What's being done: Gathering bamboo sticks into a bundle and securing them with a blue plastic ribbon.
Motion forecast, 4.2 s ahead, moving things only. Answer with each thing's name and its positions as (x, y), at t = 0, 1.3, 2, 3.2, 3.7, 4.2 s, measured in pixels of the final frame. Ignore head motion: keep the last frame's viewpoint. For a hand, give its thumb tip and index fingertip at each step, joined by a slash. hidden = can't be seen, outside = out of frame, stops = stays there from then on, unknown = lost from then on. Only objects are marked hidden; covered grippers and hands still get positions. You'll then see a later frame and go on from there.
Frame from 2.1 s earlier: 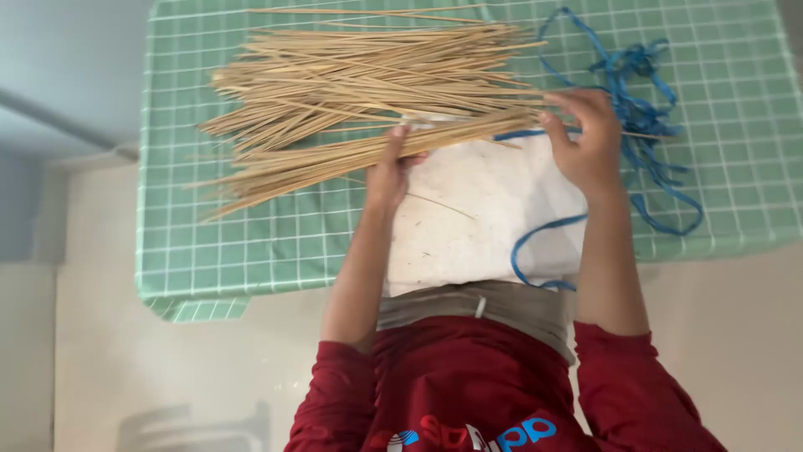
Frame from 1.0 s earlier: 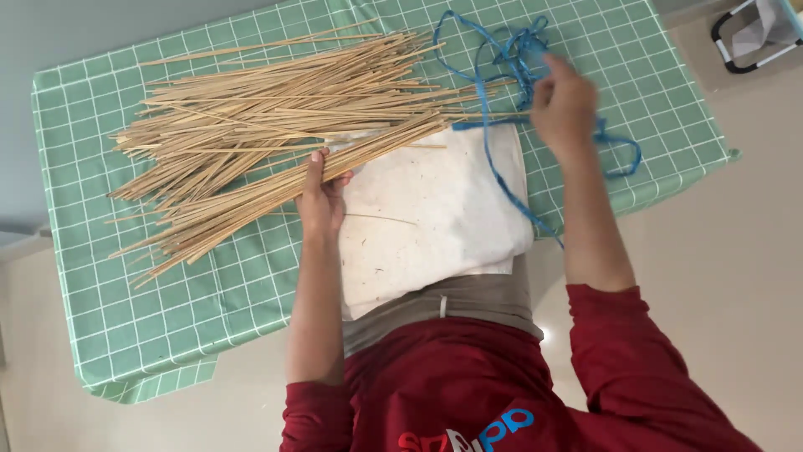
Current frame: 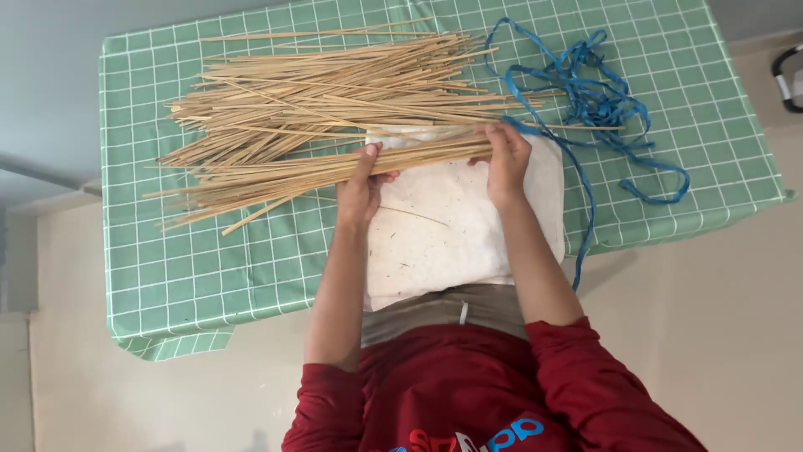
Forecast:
single thin bamboo stick: hidden hidden (523, 129) (472, 43) (340, 129) hidden
right hand: (488, 126)/(480, 128) (497, 124)/(470, 142) (513, 126)/(511, 118) (506, 78)/(501, 68) (409, 100)/(384, 104) (422, 137)/(406, 146)

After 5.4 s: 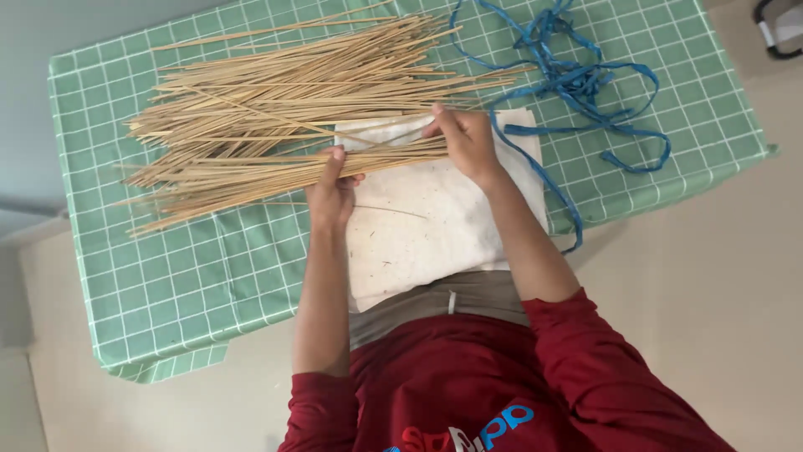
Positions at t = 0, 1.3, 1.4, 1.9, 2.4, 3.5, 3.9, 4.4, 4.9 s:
bundle of bamboo sticks: (301, 173) (293, 178) (292, 181) (301, 180) (291, 178) (311, 185) (309, 196) (314, 197) (308, 202)
blue plastic ribbon strip: (533, 144) (572, 154) (568, 103) (409, 26) (365, 60) (332, 61) (317, 64) stops
left hand: (338, 151)/(338, 148) (331, 150)/(332, 156) (334, 150)/(332, 161) (341, 153)/(342, 159) (336, 148)/(337, 154) (321, 159)/(329, 165) (343, 167)/(342, 177) (347, 170)/(349, 181) (382, 189)/(380, 163)
right hand: (434, 104)/(422, 128) (556, 116)/(558, 117) (571, 53)/(581, 54) outside (439, 103)/(433, 87) (404, 168)/(402, 160) (399, 183)/(404, 176) (420, 168)/(410, 166) (405, 164)/(407, 171)

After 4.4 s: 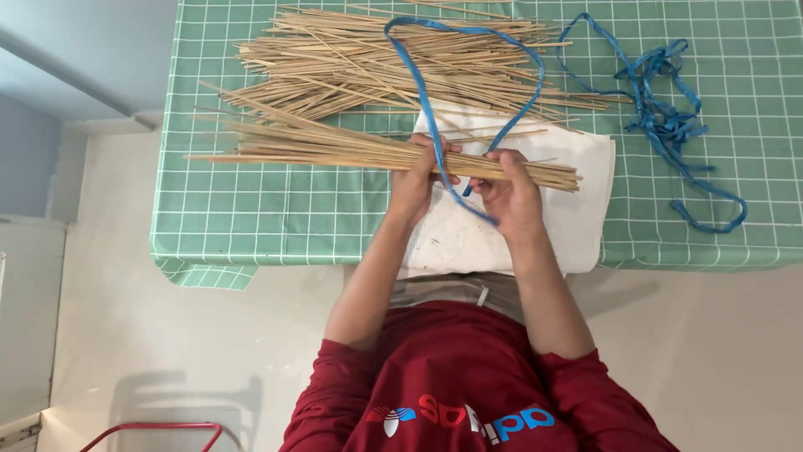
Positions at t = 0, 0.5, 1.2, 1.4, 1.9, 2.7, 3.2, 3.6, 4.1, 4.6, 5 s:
bundle of bamboo sticks: (399, 156) (396, 157) (388, 156) (378, 152) (369, 156) (398, 166) (396, 169) (375, 174) (384, 170) (376, 167) (377, 160)
blue plastic ribbon strip: (464, 31) (466, 29) (466, 28) (455, 25) (443, 20) (475, 146) (471, 158) (417, 157) (443, 173) (446, 167) (462, 149)
left hand: (441, 139)/(437, 150) (470, 165)/(473, 141) (471, 163)/(471, 152) (435, 143)/(433, 136) (446, 148)/(441, 138) (458, 175)/(454, 166) (462, 159)/(456, 151) (463, 159)/(459, 153) (476, 188)/(474, 179) (459, 185)/(459, 183) (451, 152)/(451, 147)
right hand: (506, 158)/(495, 154) (499, 148)/(496, 156) (500, 165)/(491, 146) (505, 180)/(499, 155) (482, 199)/(472, 202) (515, 127)/(525, 118) (494, 161)/(495, 160) (492, 179)/(489, 187) (518, 132)/(514, 143) (602, 85)/(609, 76) (504, 162)/(507, 160)

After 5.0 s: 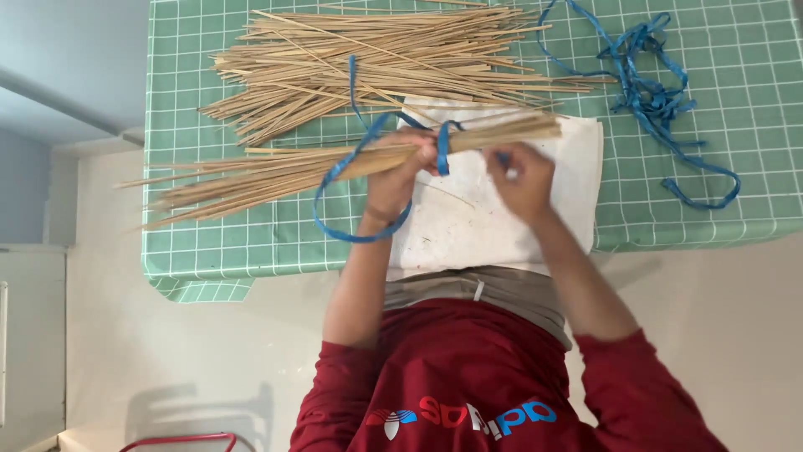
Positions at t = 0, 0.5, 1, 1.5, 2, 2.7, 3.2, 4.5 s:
bundle of bamboo sticks: (358, 162) (355, 157) (356, 157) (357, 162) (364, 161) (355, 161) (360, 163) (344, 149)
blue plastic ribbon strip: (442, 144) (461, 171) (448, 147) (468, 155) (481, 161) (471, 168) (485, 153) (498, 78)
left hand: (432, 148)/(432, 143) (461, 179)/(458, 170) (440, 148)/(439, 142) (460, 156)/(460, 150) (476, 163)/(474, 157) (454, 160)/(452, 155) (438, 152)/(437, 149) (397, 118)/(397, 118)
right hand: (489, 154)/(491, 151) (562, 125)/(571, 132) (506, 195)/(499, 194) (537, 173)/(537, 199) (517, 156)/(518, 148) (482, 154)/(473, 154) (557, 149)/(574, 115) (539, 141)/(536, 127)

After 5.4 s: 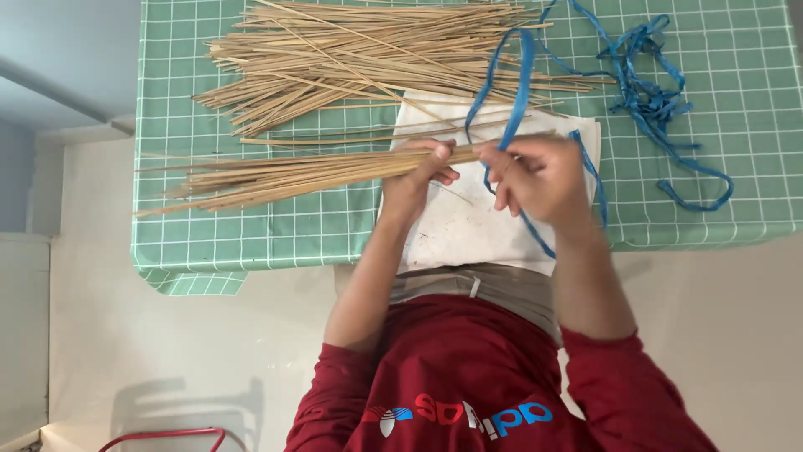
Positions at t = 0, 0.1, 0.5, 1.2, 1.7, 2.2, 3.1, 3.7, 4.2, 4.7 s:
bundle of bamboo sticks: (364, 167) (367, 167) (384, 167) (394, 169) (402, 171) (399, 179) (398, 163) (404, 161) (410, 164) (403, 168)
blue plastic ribbon strip: (514, 119) (515, 116) (476, 154) (486, 211) (485, 213) (481, 192) (498, 190) (494, 193) (494, 188) (496, 154)
left hand: (446, 148)/(443, 144) (451, 152)/(448, 150) (446, 147)/(448, 146) (459, 154)/(457, 156) (462, 156)/(461, 159) (474, 164)/(469, 164) (452, 148)/(450, 150) (443, 145)/(439, 147) (448, 147)/(446, 148) (442, 158)/(443, 159)
right hand: (486, 156)/(483, 169) (490, 144)/(484, 144) (474, 180)/(465, 180) (501, 175)/(515, 162) (517, 185)/(510, 147) (592, 139)/(517, 158) (507, 183)/(513, 151) (509, 175)/(522, 171) (512, 168)/(515, 155) (526, 190)/(515, 157)

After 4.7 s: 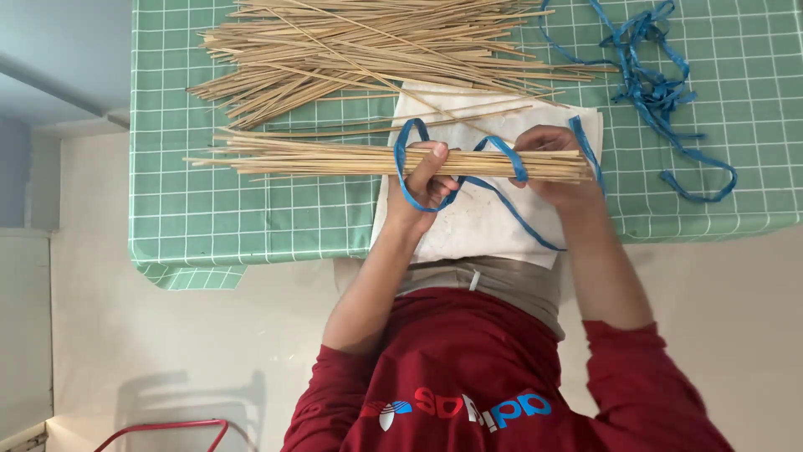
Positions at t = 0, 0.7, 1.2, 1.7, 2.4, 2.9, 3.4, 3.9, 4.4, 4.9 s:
bundle of bamboo sticks: (401, 161) (347, 112) (387, 64) (425, 61) (509, 51) (607, 36) (473, 53) (415, 61) (408, 68) (395, 67)
blue plastic ribbon strip: (496, 146) (494, 161) (487, 173) (483, 170) (407, 151) (347, 155) (422, 225) (420, 222) (433, 224) (433, 220)
left hand: (441, 151)/(442, 152) (467, 144)/(462, 143) (467, 124)/(453, 125) (419, 139)/(434, 115) (301, 167)/(297, 177) (228, 230)/(255, 202) (462, 147)/(472, 129) (485, 126)/(476, 123) (469, 111)/(479, 138) (460, 103)/(470, 134)
right hand: (526, 182)/(515, 148) (506, 194)/(491, 165) (463, 179)/(470, 179) (460, 173)/(469, 184) (504, 145)/(510, 156) (563, 107)/(568, 115) (487, 167)/(498, 179) (464, 165)/(475, 177) (456, 177)/(470, 178) (486, 153)/(472, 137)

